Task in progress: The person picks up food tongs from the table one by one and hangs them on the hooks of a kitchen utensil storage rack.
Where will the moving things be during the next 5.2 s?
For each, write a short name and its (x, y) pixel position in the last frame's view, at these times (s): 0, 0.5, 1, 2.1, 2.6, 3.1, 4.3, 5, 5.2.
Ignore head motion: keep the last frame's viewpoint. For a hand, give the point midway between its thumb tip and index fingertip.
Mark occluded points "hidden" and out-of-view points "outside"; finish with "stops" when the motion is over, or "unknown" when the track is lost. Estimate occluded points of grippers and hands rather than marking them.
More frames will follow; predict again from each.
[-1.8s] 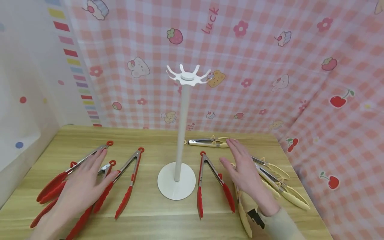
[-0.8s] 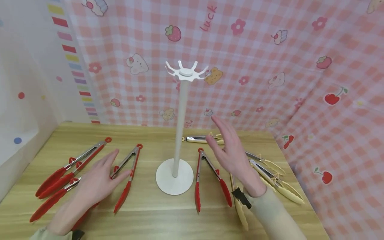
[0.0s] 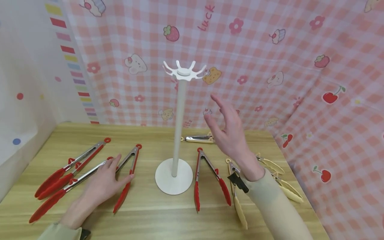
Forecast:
red-tipped metal tongs: (124, 176) (124, 176) (125, 176) (125, 165) (126, 154) (130, 144) (133, 133) (135, 126) (137, 122)
left hand: (130, 163) (131, 167) (129, 170) (127, 162) (130, 152) (133, 147) (135, 141) (137, 135) (139, 132)
right hand: (206, 104) (207, 92) (205, 78) (195, 70) stops

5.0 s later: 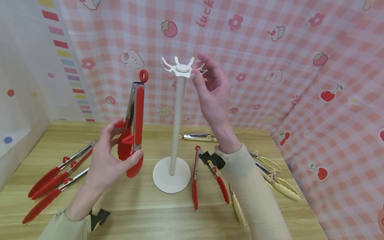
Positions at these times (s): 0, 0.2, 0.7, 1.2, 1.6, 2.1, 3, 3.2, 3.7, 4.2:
red-tipped metal tongs: (133, 124) (134, 120) (137, 116) (140, 113) (140, 111) (143, 112) (146, 115) (147, 116) (151, 117) (159, 115)
left hand: (135, 134) (136, 130) (138, 127) (141, 123) (140, 121) (143, 122) (146, 123) (146, 124) (150, 126) (159, 127)

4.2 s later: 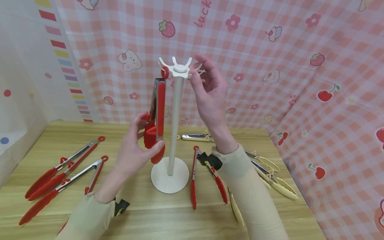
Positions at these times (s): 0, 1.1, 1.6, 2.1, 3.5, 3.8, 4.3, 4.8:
red-tipped metal tongs: (157, 115) (163, 112) stops
left hand: (157, 127) (166, 127) (165, 127) (165, 127) (152, 136) (142, 138) (128, 141) (119, 147)

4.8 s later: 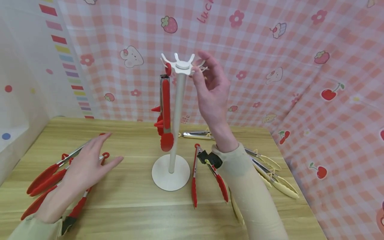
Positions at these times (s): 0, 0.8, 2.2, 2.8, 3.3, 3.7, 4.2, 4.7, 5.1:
red-tipped metal tongs: (75, 189) (75, 189) (75, 189) (76, 187) (77, 187) (82, 183) (91, 176) (97, 168) (103, 159)
left hand: (120, 144) (109, 157) (98, 168) (95, 173) (95, 174) (99, 171) (105, 164) (110, 156) (113, 151)

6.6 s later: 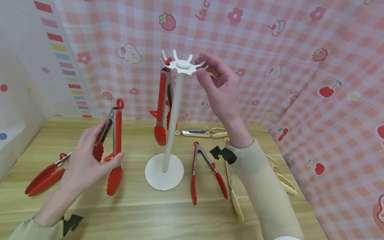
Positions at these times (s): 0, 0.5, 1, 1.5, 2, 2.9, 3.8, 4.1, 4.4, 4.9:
red-tipped metal tongs: (109, 143) (113, 139) (119, 132) (122, 127) (128, 121) (142, 116) (145, 110) (147, 111) (151, 116) (153, 116)
left hand: (119, 137) (122, 133) (127, 127) (130, 123) (136, 118) (148, 111) (152, 104) (153, 105) (157, 109) (159, 111)

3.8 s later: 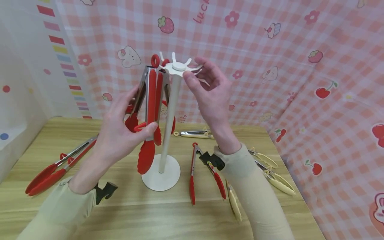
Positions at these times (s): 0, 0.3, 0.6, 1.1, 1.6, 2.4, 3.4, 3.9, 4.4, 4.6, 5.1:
red-tipped metal tongs: (144, 111) (146, 111) (149, 116) (151, 116) (156, 118) (158, 119) (159, 116) stops
left hand: (151, 104) (152, 105) (156, 109) (158, 111) (161, 113) (161, 115) (160, 118) (160, 117) (159, 118) (157, 118) (151, 120)

